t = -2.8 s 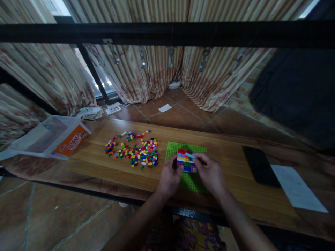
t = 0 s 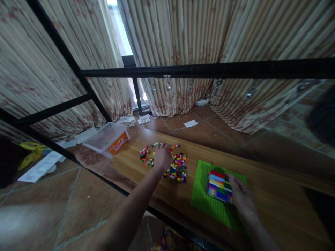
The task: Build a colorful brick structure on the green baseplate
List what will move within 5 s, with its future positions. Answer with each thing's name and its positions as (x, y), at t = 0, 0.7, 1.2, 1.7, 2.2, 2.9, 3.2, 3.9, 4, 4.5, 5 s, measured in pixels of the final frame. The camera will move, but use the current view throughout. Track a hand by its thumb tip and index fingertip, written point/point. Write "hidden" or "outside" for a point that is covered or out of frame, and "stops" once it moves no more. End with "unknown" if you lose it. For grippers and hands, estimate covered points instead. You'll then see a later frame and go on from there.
red brick: hidden hidden (187, 174) (189, 184) (190, 186) (191, 189) (193, 190) (216, 200) (221, 199) (220, 180) (218, 178)
left hand: (169, 152)/(174, 147) (169, 150)/(171, 148) (189, 175)/(185, 176) (185, 174)/(185, 185) (188, 180)/(190, 191) (186, 175)/(186, 184) (192, 178)/(190, 189) (167, 153)/(168, 156) (167, 151)/(168, 154) (170, 155)/(170, 156) (203, 171)/(207, 170)
right hand: (231, 176)/(224, 175) (231, 175)/(224, 175) (189, 179)/(187, 174) (187, 187)/(184, 188) (193, 186)/(189, 193) (194, 179)/(192, 189) (194, 177)/(194, 188) (219, 193)/(220, 185) (224, 195)/(225, 189) (226, 184)/(225, 183) (224, 182)/(223, 180)

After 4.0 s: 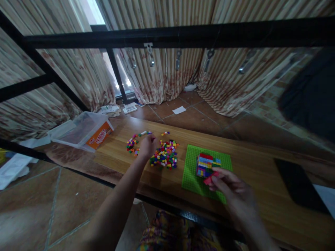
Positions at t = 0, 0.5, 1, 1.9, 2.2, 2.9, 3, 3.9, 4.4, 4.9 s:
red brick: (209, 180) (208, 162) (206, 160) stops
white brick: (143, 132) (143, 132) (143, 132) (143, 132) (143, 132) (143, 132) (143, 132) (157, 135) (199, 168) (207, 168)
left hand: (155, 140)/(157, 142) (159, 143)/(159, 144) (192, 156)/(195, 154) (200, 158)/(201, 155) (200, 158)/(201, 154) (148, 159)/(148, 156) (144, 152)/(144, 148) (157, 138)/(159, 135) (199, 171)/(198, 167) (206, 171)/(208, 165)
right hand: (212, 175)/(212, 170) (213, 164)/(212, 164) (211, 163)/(210, 162) (212, 159)/(215, 157) (210, 159)/(213, 157) (222, 165)/(220, 162) (222, 165)/(220, 163) (224, 166)/(219, 162) (224, 165)/(219, 162) (221, 170)/(216, 165)

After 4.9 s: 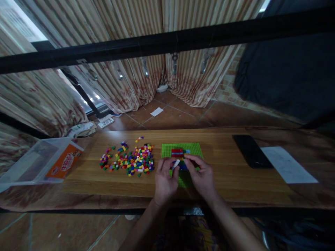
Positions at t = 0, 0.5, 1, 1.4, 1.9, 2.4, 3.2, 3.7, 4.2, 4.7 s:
white brick: (176, 163) (190, 150) (184, 150) (184, 152) hidden hidden (183, 154) stops
left hand: (176, 167)/(177, 160) (181, 162)/(179, 152) (180, 158)/(183, 148) (185, 157)/(185, 152) (182, 157)/(185, 151) (180, 158)/(185, 151) (100, 180)/(97, 174) (99, 174)/(102, 169) (100, 175)/(102, 170) (103, 175)/(103, 168)
right hand: (187, 162)/(184, 158) (189, 153)/(189, 149) (185, 152)/(183, 149) (186, 151)/(184, 150) (183, 150)/(183, 150) (182, 151)/(183, 151) (174, 190)/(170, 186) (143, 177)/(140, 175) (144, 168)/(141, 167) (126, 151)/(124, 149)

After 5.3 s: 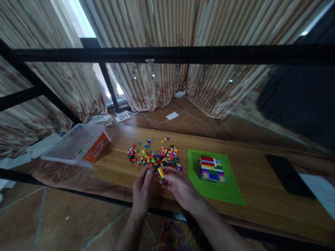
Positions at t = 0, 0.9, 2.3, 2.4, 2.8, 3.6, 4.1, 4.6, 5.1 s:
long yellow brick: (161, 172) (180, 182) (182, 173) stops
small blue brick: (159, 174) hidden hidden hidden (226, 174) (218, 158) stops
left hand: (150, 171)/(152, 166) (181, 185)/(181, 186) (189, 180)/(186, 190) (193, 181)/(189, 192) (182, 172)/(180, 177) (173, 175)/(168, 179) (172, 176)/(169, 180) (172, 176)/(169, 180) (172, 174)/(171, 176)
right hand: (163, 175)/(160, 169) (183, 190)/(183, 186) (190, 184)/(184, 182) (192, 187)/(187, 186) (225, 176)/(223, 174) (217, 160)/(215, 157) (218, 159)/(214, 158) stops

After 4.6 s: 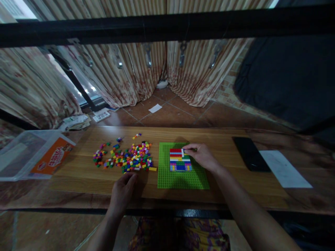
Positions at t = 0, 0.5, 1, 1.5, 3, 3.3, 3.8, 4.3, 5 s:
small green brick: hidden hidden (155, 193) (165, 201) (184, 152) (185, 155) stops
left hand: (138, 176)/(138, 180) (136, 174)/(139, 175) (148, 174)/(161, 175) (158, 176)/(173, 179) (134, 173)/(134, 168) (134, 174)/(135, 168) (134, 176)/(136, 168) (131, 175)/(135, 168) (131, 174)/(135, 168)
right hand: (185, 151)/(182, 150) (184, 152)/(181, 151) (177, 180)/(170, 178) (168, 188)/(164, 191) (183, 151)/(183, 152) (195, 148)/(195, 147) (155, 170)/(150, 173) (152, 165)/(152, 165) (150, 162)/(150, 163)

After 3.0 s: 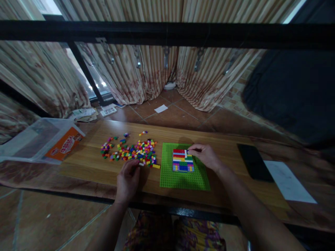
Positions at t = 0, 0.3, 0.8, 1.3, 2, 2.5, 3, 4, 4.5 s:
small purple brick: hidden hidden hidden hidden hidden (147, 171) (170, 171) hidden hidden
left hand: (138, 167)/(139, 163) (139, 168)/(140, 163) (138, 170)/(141, 163) (136, 169)/(140, 163) (136, 168)/(140, 163) (141, 165)/(154, 162) (173, 172)/(173, 179) (175, 172)/(174, 174) (174, 172)/(173, 173)
right hand: (188, 152)/(187, 153) (200, 150)/(200, 150) (159, 167)/(154, 169) (156, 162)/(155, 162) (155, 159)/(154, 160) (149, 176)/(142, 172) (173, 176)/(166, 166) (189, 153)/(187, 154) (189, 152)/(188, 154)

